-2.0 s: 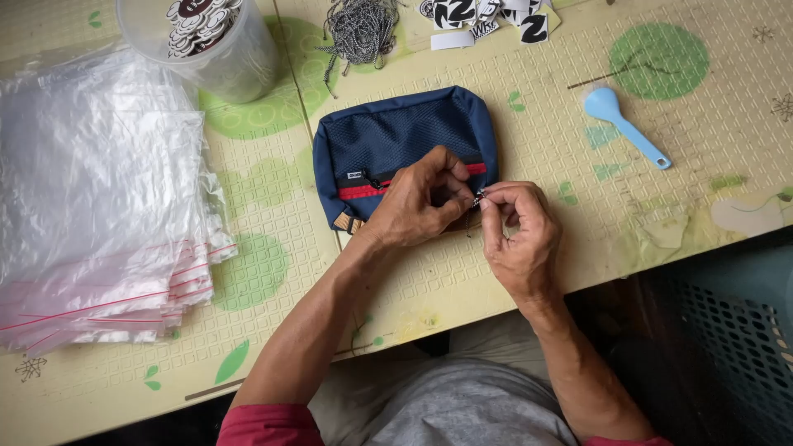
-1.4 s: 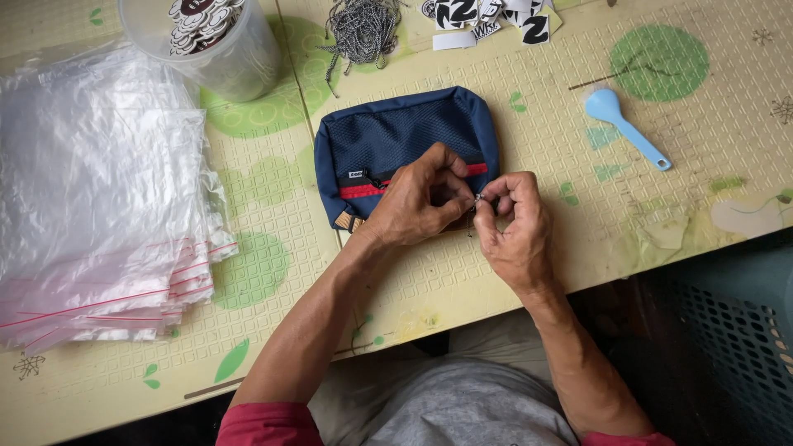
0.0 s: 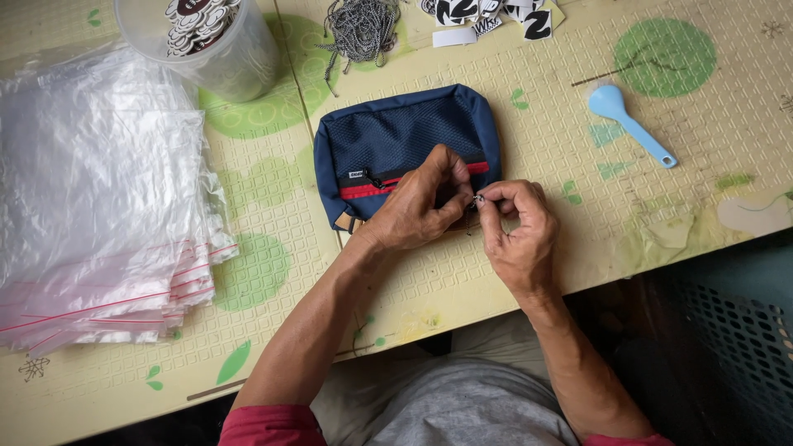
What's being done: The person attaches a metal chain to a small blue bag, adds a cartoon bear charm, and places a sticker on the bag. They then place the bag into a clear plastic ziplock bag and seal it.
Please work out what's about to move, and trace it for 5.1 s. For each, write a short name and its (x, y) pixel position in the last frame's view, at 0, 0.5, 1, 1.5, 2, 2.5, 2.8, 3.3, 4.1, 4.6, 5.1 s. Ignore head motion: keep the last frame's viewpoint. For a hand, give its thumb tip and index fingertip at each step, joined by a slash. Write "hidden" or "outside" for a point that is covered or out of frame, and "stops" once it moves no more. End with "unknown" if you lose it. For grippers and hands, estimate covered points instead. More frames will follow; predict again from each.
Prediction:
metal ball chain: (476, 201) (477, 205) (476, 203) (473, 204) (472, 209) (471, 209) (471, 211) (470, 208) (473, 221) (478, 219) (485, 208)
left hand: (467, 203)/(467, 180) (466, 201)/(468, 181) (466, 202)/(469, 178) (466, 202)/(478, 189) (469, 204)/(480, 189) (472, 198)/(479, 186) (475, 202)/(482, 185) (469, 194)/(475, 179) stops
right hand: (485, 196)/(485, 201) (485, 202)/(482, 206) (484, 206)/(489, 213) (478, 210)/(500, 203) (478, 208)/(502, 200) (477, 208)/(479, 206) (477, 208)/(477, 209) (473, 222)/(491, 214) (471, 244)/(485, 237) (487, 236)/(485, 240) (489, 215)/(498, 193)

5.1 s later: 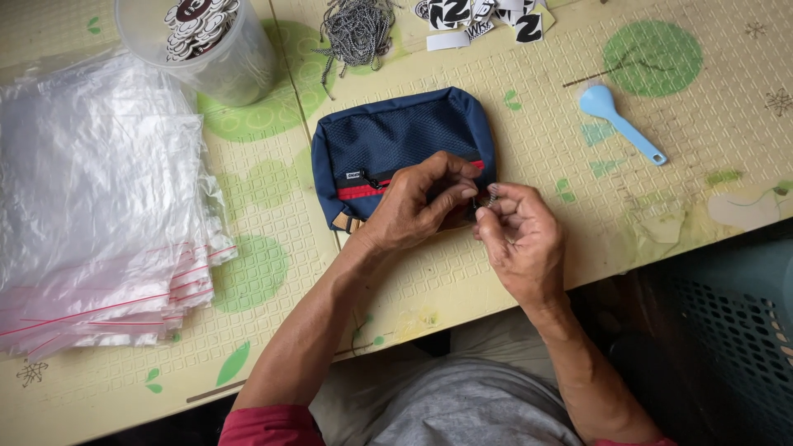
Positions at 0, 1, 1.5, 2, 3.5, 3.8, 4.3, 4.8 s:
metal ball chain: (481, 204) (482, 197) (477, 199) (479, 207) (473, 205) (471, 217) stops
left hand: (472, 191)/(475, 173) (472, 205)/(476, 196) (468, 199)/(468, 198) (471, 200)/(469, 202) (471, 204)/(470, 205) (468, 202)/(474, 204) (464, 210)/(465, 192) (466, 212)/(466, 199)
right hand: (484, 211)/(493, 190) (478, 201)/(474, 201) (474, 210)/(489, 195) (485, 206)/(475, 205) (483, 214)/(481, 213) (503, 201)/(504, 195) (479, 201)/(487, 190) (481, 201)/(490, 193)

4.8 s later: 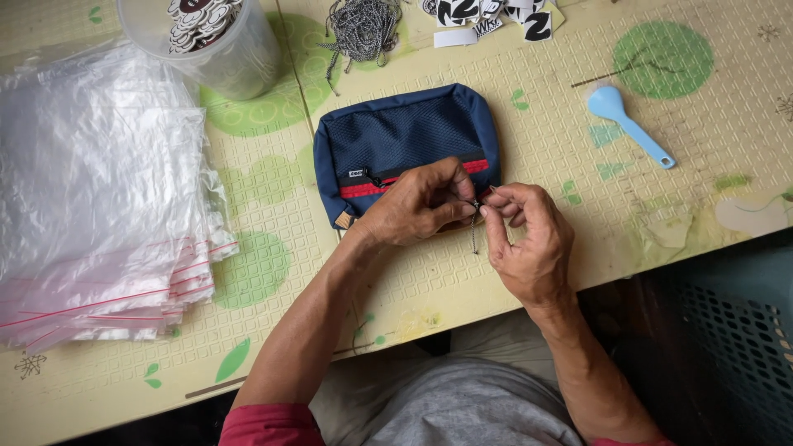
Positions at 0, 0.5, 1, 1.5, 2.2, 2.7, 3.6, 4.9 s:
left hand: (472, 213)/(472, 200) (476, 210)/(484, 205) (470, 212)/(480, 206) (469, 211)/(479, 198) (465, 206)/(478, 194) (467, 204)/(472, 191) (466, 207)/(472, 190) (470, 207)/(461, 184)
right hand: (488, 202)/(497, 195) (486, 204)/(493, 197) (482, 214)/(493, 202) (482, 207)/(492, 197) (478, 218)/(487, 210) (482, 217)/(482, 211) (482, 209)/(488, 206) (480, 197)/(486, 186)

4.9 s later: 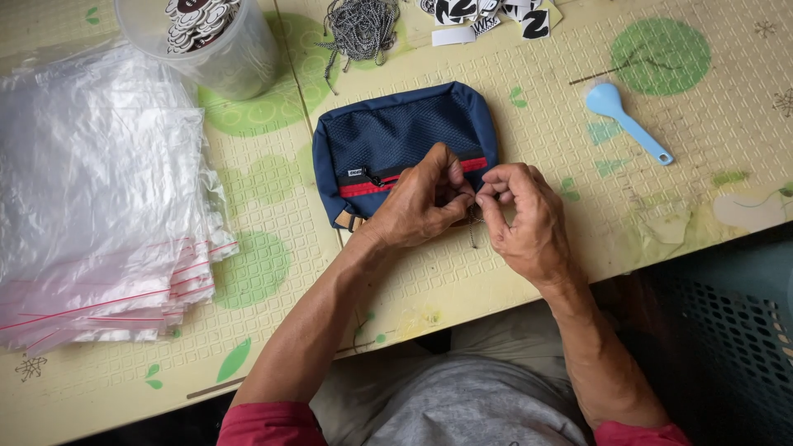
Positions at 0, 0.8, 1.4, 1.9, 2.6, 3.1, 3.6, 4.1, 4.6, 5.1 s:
left hand: (470, 204)/(462, 182) (469, 203)/(485, 189) (464, 202)/(482, 185) (471, 198)/(479, 195) (467, 192)/(467, 187) (467, 199)/(467, 193) (467, 197)/(470, 190) (471, 189)/(474, 173) (469, 197)/(476, 169) (463, 193)/(469, 170)
right hand: (481, 195)/(486, 183) (486, 206)/(482, 200) (481, 202)/(482, 200) (481, 204)/(481, 201) (476, 200)/(479, 198) (480, 210)/(488, 211) (488, 211)/(491, 222) (484, 214)/(486, 220) (482, 218)/(487, 224) (482, 224)/(490, 230)

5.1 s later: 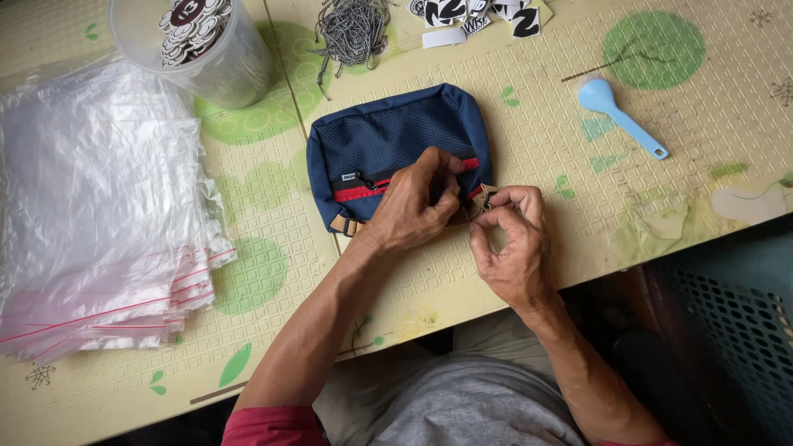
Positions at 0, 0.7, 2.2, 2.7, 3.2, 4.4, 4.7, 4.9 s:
metal ball chain: (468, 216) (457, 197) (463, 198) (464, 194) (462, 187) (464, 213) stops
left hand: (454, 194)/(460, 171) (453, 194)/(458, 177) (456, 197)/(455, 178) (455, 193)/(454, 174) (461, 195)/(457, 177) (455, 199)/(448, 182) stops
right hand: (474, 224)/(482, 230) (457, 204)/(469, 197) (465, 210)/(460, 185) (480, 204)/(467, 195) (464, 179)/(470, 180) (466, 221)/(471, 212) (470, 213)/(472, 217) (472, 212)/(473, 210)

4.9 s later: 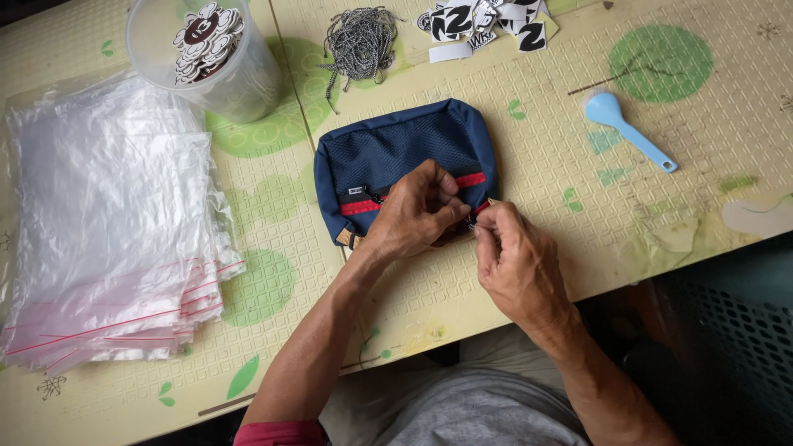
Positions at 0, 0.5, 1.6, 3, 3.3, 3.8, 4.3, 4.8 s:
metal ball chain: (473, 223) (465, 216) (464, 215) (464, 207) (461, 206) (461, 204) (462, 206) (473, 195)
cartoon bear charm: hidden hidden hidden hidden hidden (203, 33) (205, 5) (462, 185)
left hand: (463, 212)/(458, 195) (462, 214)/(459, 198) (463, 216)/(459, 199) (430, 171)/(425, 162) (230, 51)/(226, 35) (203, 66)/(181, 27) (183, 26)/(167, 28) (454, 201)/(468, 183)
right hand: (481, 227)/(482, 225) (466, 215)/(470, 219) (468, 214)/(468, 220) (469, 205)/(469, 209) (466, 207)/(468, 207) (466, 207)/(470, 207) (467, 206)/(468, 207) (478, 193)/(479, 199)

